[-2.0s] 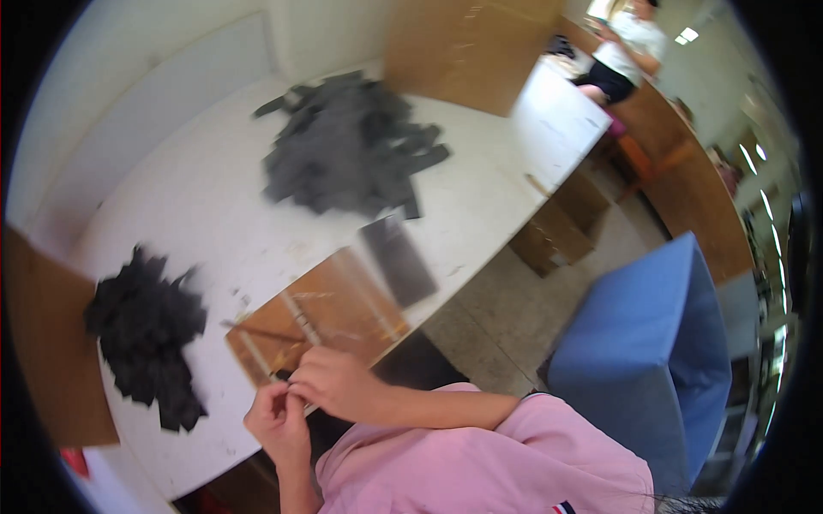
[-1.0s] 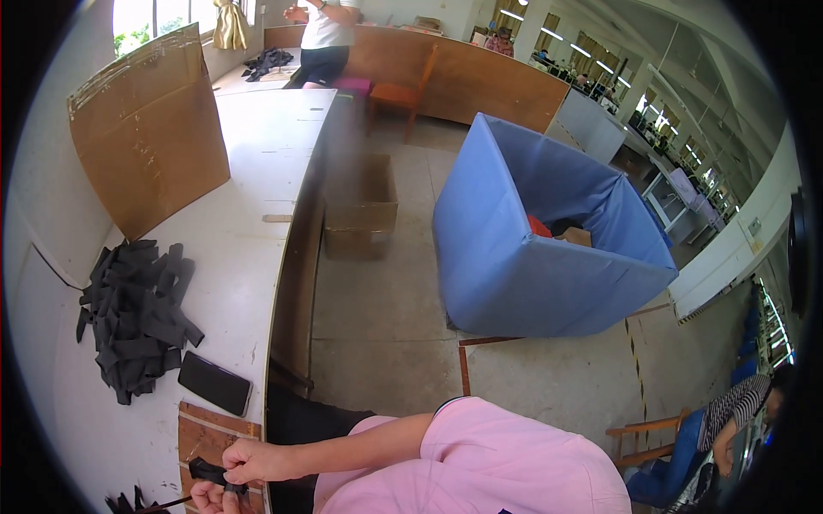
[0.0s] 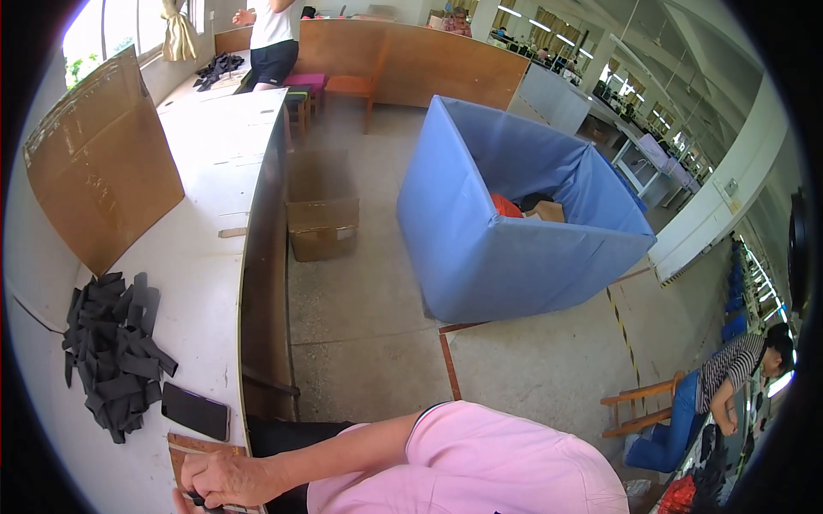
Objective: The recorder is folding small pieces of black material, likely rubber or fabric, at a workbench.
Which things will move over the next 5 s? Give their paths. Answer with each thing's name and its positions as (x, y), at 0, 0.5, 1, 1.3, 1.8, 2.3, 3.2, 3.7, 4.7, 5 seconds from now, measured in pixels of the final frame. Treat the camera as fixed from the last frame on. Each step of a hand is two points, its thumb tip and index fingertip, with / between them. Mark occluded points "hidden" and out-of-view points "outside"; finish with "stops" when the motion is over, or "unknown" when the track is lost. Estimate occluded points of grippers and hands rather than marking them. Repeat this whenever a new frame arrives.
dark gray fabric sleeve: (197, 497) (211, 502) outside outside outside outside outside outside (178, 507) (126, 501)
left hand: (176, 496)/(190, 489) (208, 501)/(200, 496) outside outside/(221, 512) outside outside outside outside outside outside
right hand: (207, 503)/(216, 496) (203, 492)/(211, 486) outside outside outside outside outside outside (212, 503)/(214, 502) outside

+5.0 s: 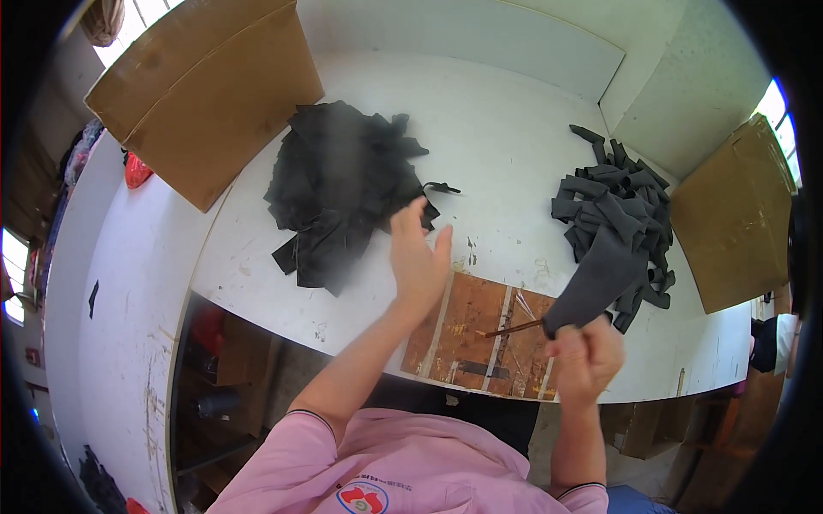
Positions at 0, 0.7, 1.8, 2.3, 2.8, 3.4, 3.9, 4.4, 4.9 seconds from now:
dark gray fabric sleeve: hidden (449, 381) (483, 377) (469, 377) (454, 338) (461, 347) (469, 361) (482, 399) (534, 365)
left hand: (446, 228)/(428, 207) (441, 378)/(440, 379) (468, 384)/(467, 383) (456, 369)/(457, 369) (458, 370)/(463, 361) (462, 365)/(465, 360) (451, 365)/(456, 343) (483, 410)/(497, 366) (515, 346)/(516, 315)
right hand: (564, 328)/(565, 323) (462, 368)/(465, 352) (493, 381)/(497, 374) (477, 387)/(484, 376) (494, 372)/(493, 367) (477, 374)/(483, 367) (479, 379)/(468, 387) (497, 384)/(489, 387) (558, 354)/(549, 364)

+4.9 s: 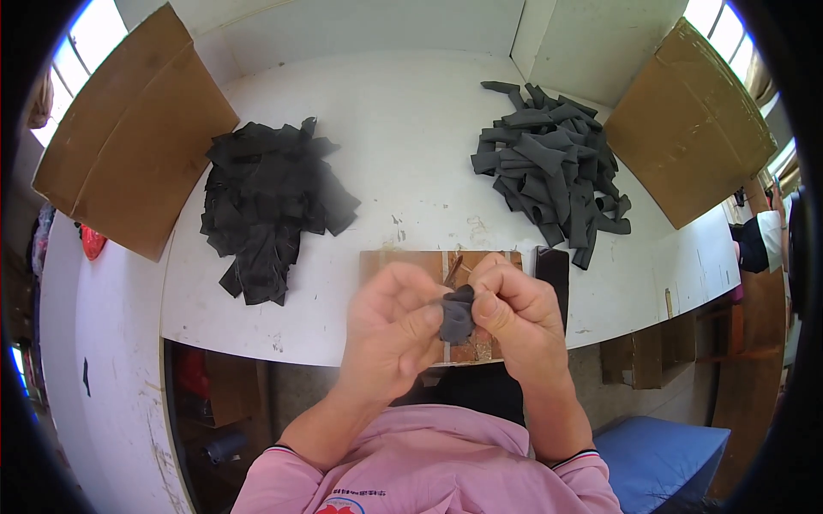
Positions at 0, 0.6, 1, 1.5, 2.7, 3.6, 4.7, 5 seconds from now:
dark gray fabric sleeve: (455, 316) (439, 259) (446, 271) (457, 278) (465, 281) (517, 195) hidden hidden
left hand: (427, 300)/(421, 269) (414, 247)/(441, 217) (415, 263)/(438, 245) (433, 276)/(434, 245) (470, 280)/(470, 273) (409, 240)/(410, 235) (368, 336)/(361, 316) (386, 331)/(384, 322)
right hand: (476, 298)/(475, 312) (459, 239)/(460, 264) (457, 255)/(460, 277) (459, 258)/(453, 264) (443, 298)/(444, 296) (498, 220)/(492, 252) (407, 299)/(399, 304) (409, 298)/(401, 299)

